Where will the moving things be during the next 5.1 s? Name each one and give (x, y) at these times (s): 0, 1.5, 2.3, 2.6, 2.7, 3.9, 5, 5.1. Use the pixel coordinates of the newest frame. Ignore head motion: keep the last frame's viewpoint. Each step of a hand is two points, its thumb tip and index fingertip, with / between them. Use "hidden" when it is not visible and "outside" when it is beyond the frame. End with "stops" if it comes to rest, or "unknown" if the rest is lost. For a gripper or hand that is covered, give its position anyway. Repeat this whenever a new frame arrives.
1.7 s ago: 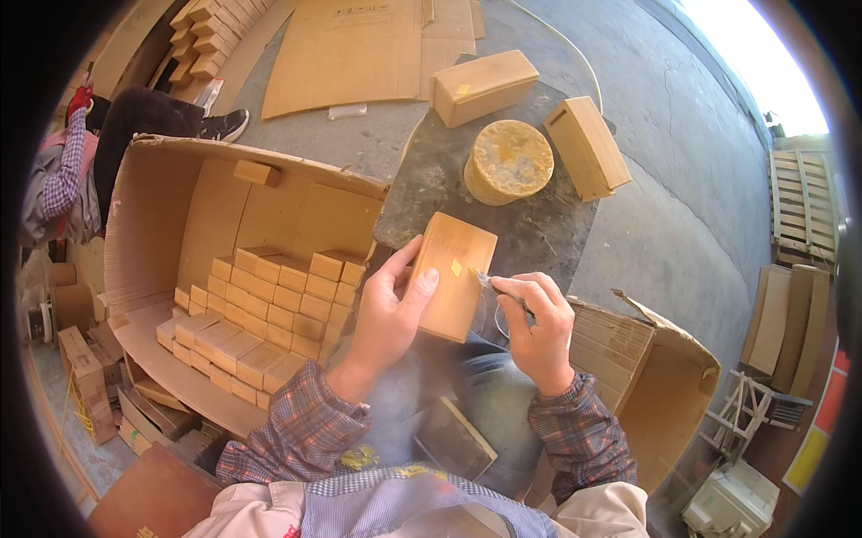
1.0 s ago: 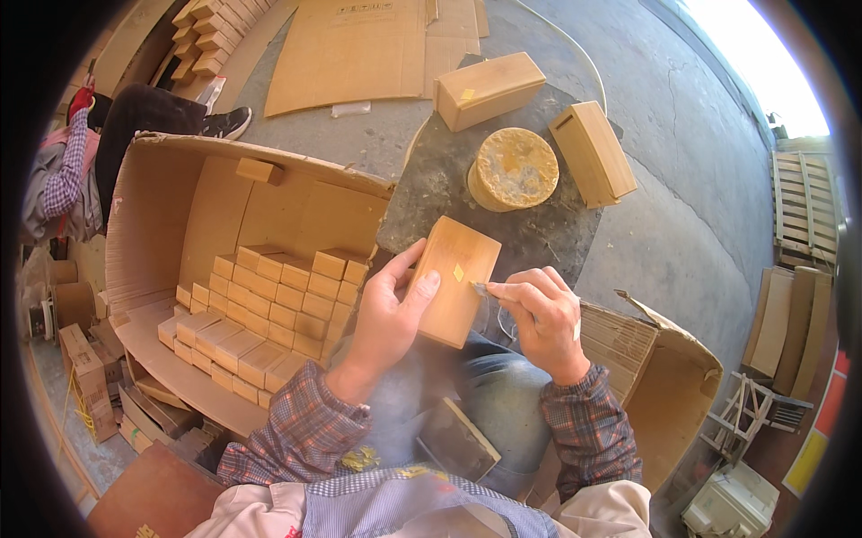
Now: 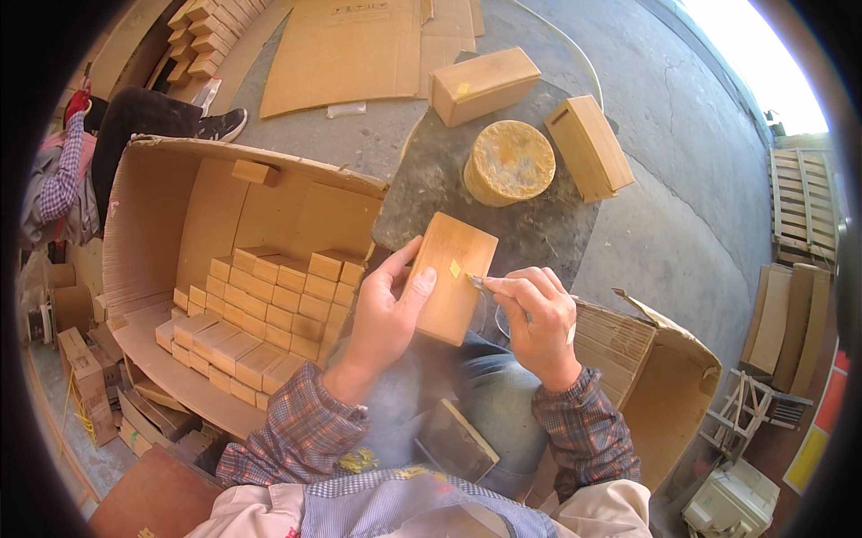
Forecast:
small wooden box with yellow diamond patch: (450, 278) (403, 303) (373, 486) (370, 493) (377, 491) (389, 367) (372, 396) (372, 395)
green utility knife: (501, 295) (542, 258) (542, 258) (542, 258) (542, 258) (542, 258) (545, 258) (506, 283)
left hand: (430, 269)/(420, 239) (364, 306)/(367, 248) (310, 451)/(374, 443) (311, 451)/(374, 452) (314, 450)/(376, 455) (370, 375)/(339, 297) (356, 395)/(341, 312) (357, 393)/(344, 313)
right hand: (501, 293)/(495, 282) (490, 339)/(494, 296) (407, 518)/(433, 500) (401, 528)/(433, 511) (404, 521)/(451, 496) (429, 417)/(451, 383) (527, 253)/(540, 245) (509, 286)/(515, 274)

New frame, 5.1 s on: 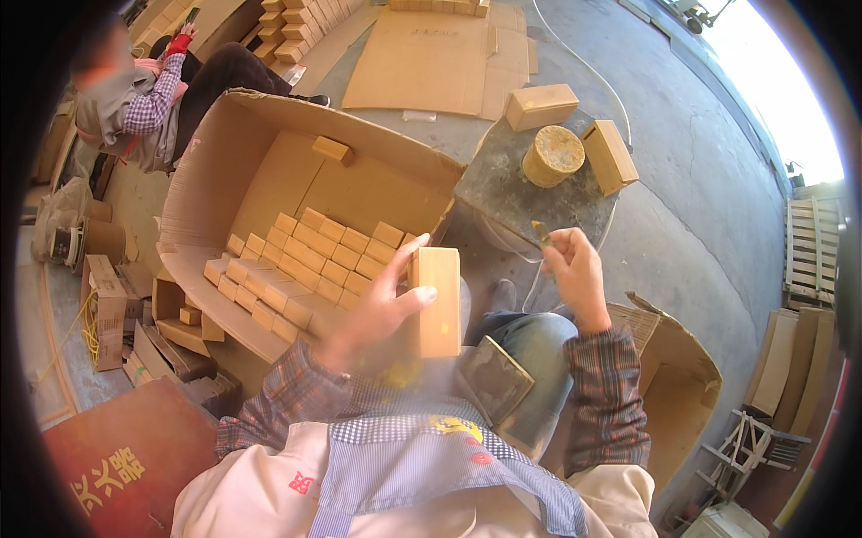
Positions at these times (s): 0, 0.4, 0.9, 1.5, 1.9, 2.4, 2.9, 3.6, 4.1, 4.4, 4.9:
green utility knife: (545, 238) (494, 337) (481, 346) (470, 350) (464, 344) (470, 354) (472, 356) (460, 344) (461, 345) (451, 355) (464, 347)
left hand: (431, 292)/(427, 238) (437, 293)/(434, 242) (425, 279)/(419, 232) (423, 276)/(421, 235) (428, 280)/(423, 239) stops
right hand: (546, 247)/(550, 240) (499, 342)/(496, 335) (489, 351)/(486, 344) (475, 357)/(468, 340) (471, 348)/(462, 333) (469, 360)/(470, 344) (460, 355)/(461, 337) (463, 348)/(459, 335) (463, 348)/(457, 335) (461, 358)/(456, 350) (465, 349)/(462, 339)

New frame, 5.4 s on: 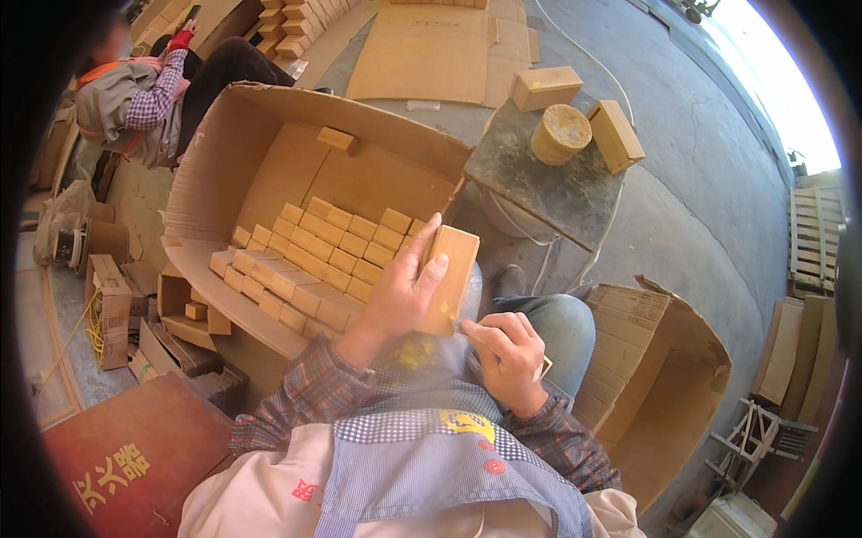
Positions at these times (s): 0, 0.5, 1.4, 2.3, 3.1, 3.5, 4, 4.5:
small wooden box with yellow diamond patch: (448, 280) (450, 281) (456, 276) (503, 307) (498, 301) (489, 302) (427, 322) (436, 310)
green utility knife: (467, 330) (464, 335) (598, 209) stops
dark sanding pad with yellow edge: (496, 380) (496, 380) (496, 380) (496, 380) (496, 380) (496, 380) (496, 380) (483, 393)
left hand: (440, 258)/(436, 217) (440, 257)/(434, 218) (441, 247)/(441, 214) (471, 362)/(482, 345) (471, 344)/(469, 341) (411, 349)/(400, 342) (421, 296)/(414, 253) (441, 285)/(429, 248)
right hand: (474, 337)/(470, 327) (472, 343)/(468, 333) (484, 321)/(507, 261) (467, 356)/(536, 296) (463, 351)/(530, 295) (474, 363)/(518, 301) (456, 373)/(492, 319) (491, 374)/(503, 361)

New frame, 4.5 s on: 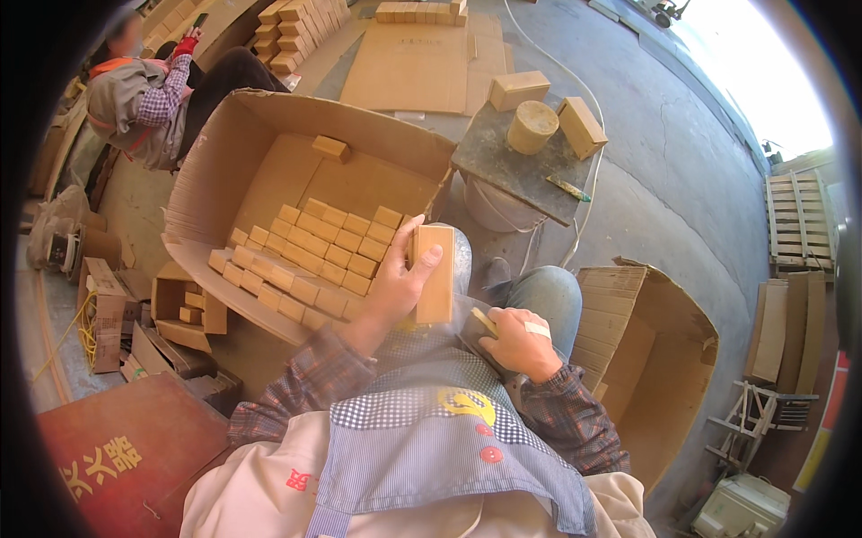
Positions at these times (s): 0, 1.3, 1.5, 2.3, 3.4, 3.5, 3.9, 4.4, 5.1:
small wooden box with yellow diamond patch: (432, 274) (433, 276) (436, 279) (429, 277) (433, 273) (436, 274) (434, 274) (432, 278) (417, 259)
dark sanding pad with yellow edge: (482, 334) (473, 318) (458, 327) (455, 352) (447, 351) (457, 348) (452, 309) (450, 338) (470, 346)
left hand: (437, 247)/(424, 222) (435, 248)/(423, 220) (438, 253)/(426, 225) (431, 250)/(419, 220) (436, 250)/(421, 221) (435, 248)/(421, 220) (435, 251)/(421, 221) (436, 256)/(421, 223) (387, 223)/(435, 232)
right hand: (486, 338)/(497, 327) (468, 291)/(476, 291) (450, 314)/(462, 317) (438, 346)/(450, 347) (438, 340)/(461, 342) (445, 342)/(468, 345) (438, 291)/(456, 299) (434, 316)/(447, 319) (451, 329)/(452, 328)

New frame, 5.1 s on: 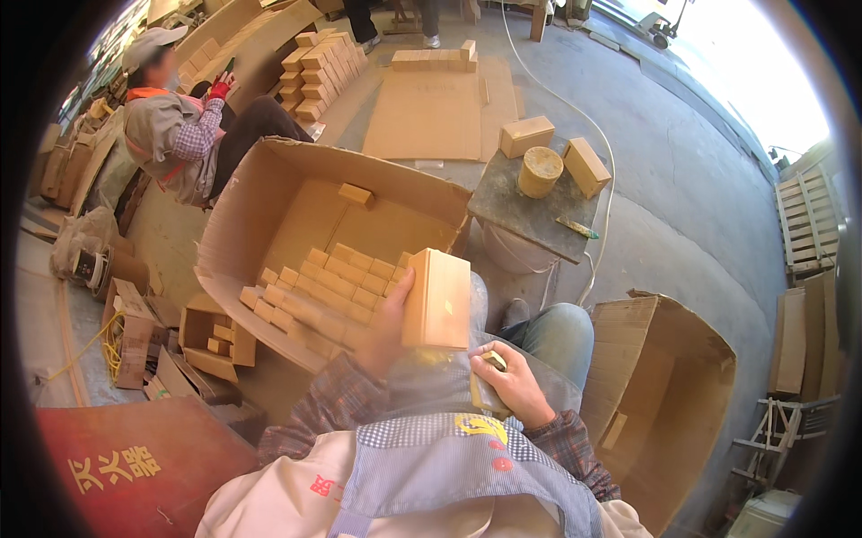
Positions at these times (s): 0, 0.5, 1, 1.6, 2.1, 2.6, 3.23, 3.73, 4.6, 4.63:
small wooden box with yellow diamond patch: (438, 299) (459, 296) (476, 290) (478, 295) (479, 295) (480, 295) (482, 296) stops
dark sanding pad with yellow edge: (486, 377) (488, 371) (495, 365) (500, 371) (500, 368) (501, 372) (504, 370) (501, 371) (510, 368) (511, 368)
left hand: (410, 266)/(454, 274) (424, 268)/(459, 273) (463, 324)/(457, 271) (465, 329)/(465, 278) unknown
right hand: (469, 362)/(470, 361) (477, 337)/(466, 336) (486, 332)/(479, 328) (491, 336)/(485, 330) (491, 336)/(485, 330) (495, 337)/(489, 331) (492, 339)/(488, 331) (490, 341)/(485, 334) (501, 329)/(494, 327) (500, 330)/(492, 329)

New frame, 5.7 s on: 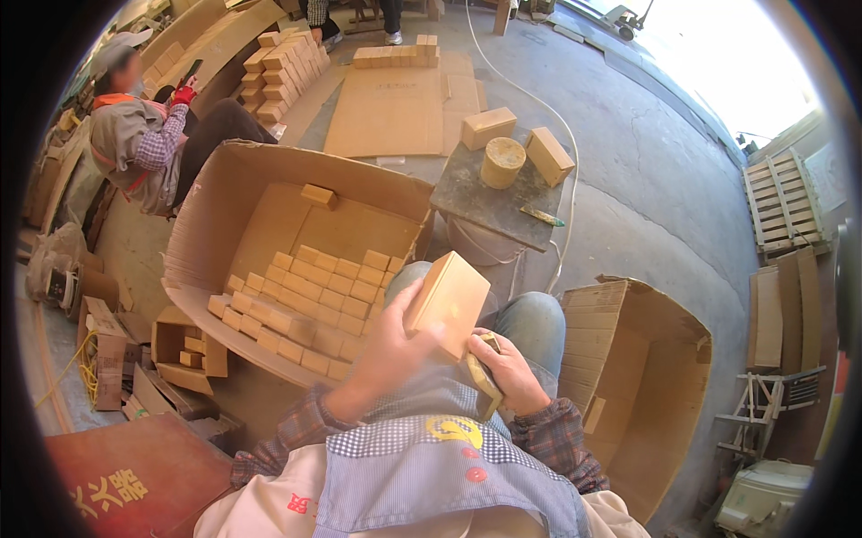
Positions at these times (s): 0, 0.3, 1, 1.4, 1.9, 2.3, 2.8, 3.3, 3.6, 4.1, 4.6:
small wooden box with yellow diamond patch: (446, 304) (443, 301) (421, 306) (418, 311) (417, 311) (425, 308) (424, 324) (428, 323) (446, 336) (452, 341) (441, 340)
dark sanding pad with yellow edge: (483, 374) (488, 367) (473, 337) (459, 313) (450, 332) (470, 351) (464, 317) (469, 366) hidden hidden hidden
left hand: (438, 325)/(418, 282) (432, 318)/(418, 280) (414, 326)/(392, 295) (414, 336)/(393, 299) (412, 335)/(393, 300) (421, 333)/(401, 295) (417, 345)/(396, 310) (419, 339)/(402, 302) (428, 347)/(421, 309) (432, 333)/(436, 312) (393, 303)/(411, 288)
right hand: (471, 336)/(459, 337) (478, 347)/(473, 341) (473, 319)/(475, 317) (447, 283)/(454, 288) (438, 305)/(445, 310) (482, 313)/(473, 320) (467, 282)/(469, 291) (460, 369)/(473, 353) (496, 317)/(475, 316) (490, 326)/(474, 324) (473, 336)/(464, 325)

